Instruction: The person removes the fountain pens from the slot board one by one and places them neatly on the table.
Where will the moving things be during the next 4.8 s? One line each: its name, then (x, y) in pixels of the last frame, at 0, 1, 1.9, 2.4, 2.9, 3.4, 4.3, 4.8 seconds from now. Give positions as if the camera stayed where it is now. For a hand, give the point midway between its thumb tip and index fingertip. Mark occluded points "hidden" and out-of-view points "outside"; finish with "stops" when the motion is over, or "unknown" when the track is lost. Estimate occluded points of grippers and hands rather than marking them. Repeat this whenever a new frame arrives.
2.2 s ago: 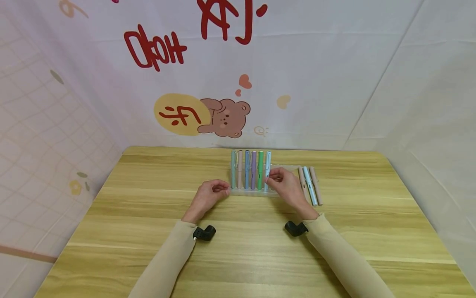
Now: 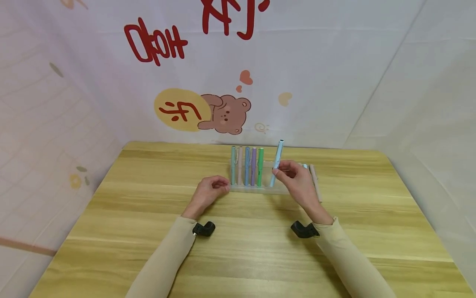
light blue fountain pen: (277, 163) (301, 161) (323, 162) (330, 164) (335, 169) (334, 174) (327, 180) (326, 181)
right hand: (275, 169) (299, 168) (320, 168) (329, 169) (334, 172) (333, 177) (327, 184) (326, 186)

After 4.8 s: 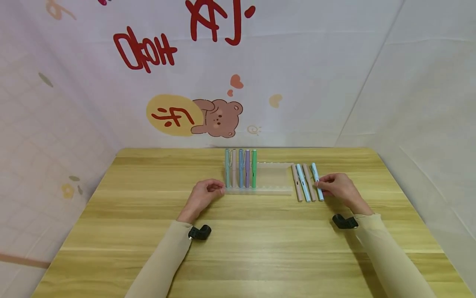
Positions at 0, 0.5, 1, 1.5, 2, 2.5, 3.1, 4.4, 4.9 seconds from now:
right hand: (318, 185) (318, 185) (317, 185) (318, 185) (326, 175) (310, 171) (273, 177) (254, 178) (255, 174)

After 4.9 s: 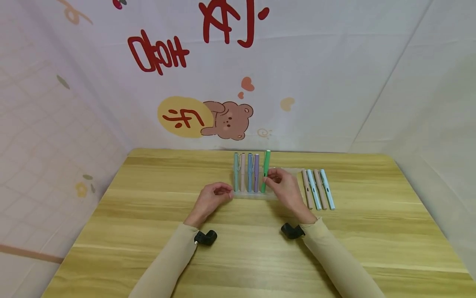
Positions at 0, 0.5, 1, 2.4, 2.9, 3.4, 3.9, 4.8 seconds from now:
bright green fountain pen: (266, 171) (273, 167) (285, 167) (332, 174) (345, 178) (350, 184) (348, 186) (341, 189)
right hand: (265, 177) (271, 172) (284, 172) (329, 176) (341, 180) (346, 184) (344, 186) (339, 191)

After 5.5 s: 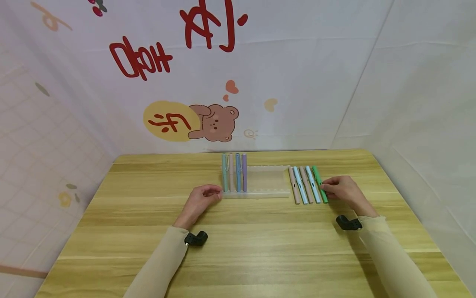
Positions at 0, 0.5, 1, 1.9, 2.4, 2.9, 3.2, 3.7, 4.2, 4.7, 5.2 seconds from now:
bright green fountain pen: (320, 184) (319, 184) (307, 185) stops
right hand: (323, 187) (323, 186) (326, 185) (308, 170) (286, 173) (262, 176) (252, 178) (246, 178) (244, 180) (244, 180) (246, 176)

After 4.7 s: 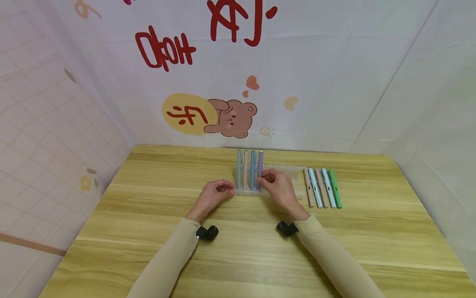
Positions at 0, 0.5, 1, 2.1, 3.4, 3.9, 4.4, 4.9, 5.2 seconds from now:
purple fountain pen: (260, 171) (262, 168) (266, 166) (293, 168) (328, 171) (343, 173) (350, 178) (352, 182) (349, 186)
right hand: (259, 179) (261, 174) (264, 173) (292, 176) (329, 177) (344, 179) (353, 183) (355, 186) (353, 189)

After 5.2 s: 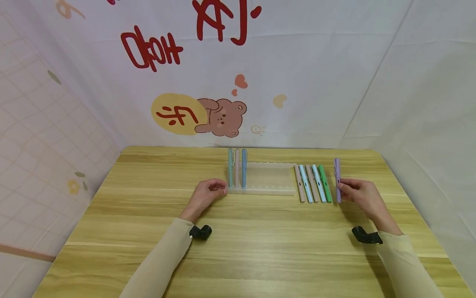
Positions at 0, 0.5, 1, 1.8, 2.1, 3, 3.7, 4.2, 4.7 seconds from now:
purple fountain pen: (338, 180) (337, 182) (335, 183) (335, 184) (335, 185) (334, 184) (326, 178) stops
right hand: (341, 184) (339, 185) (337, 186) (336, 186) (336, 186) (337, 187) (341, 187) (337, 182) (315, 177)

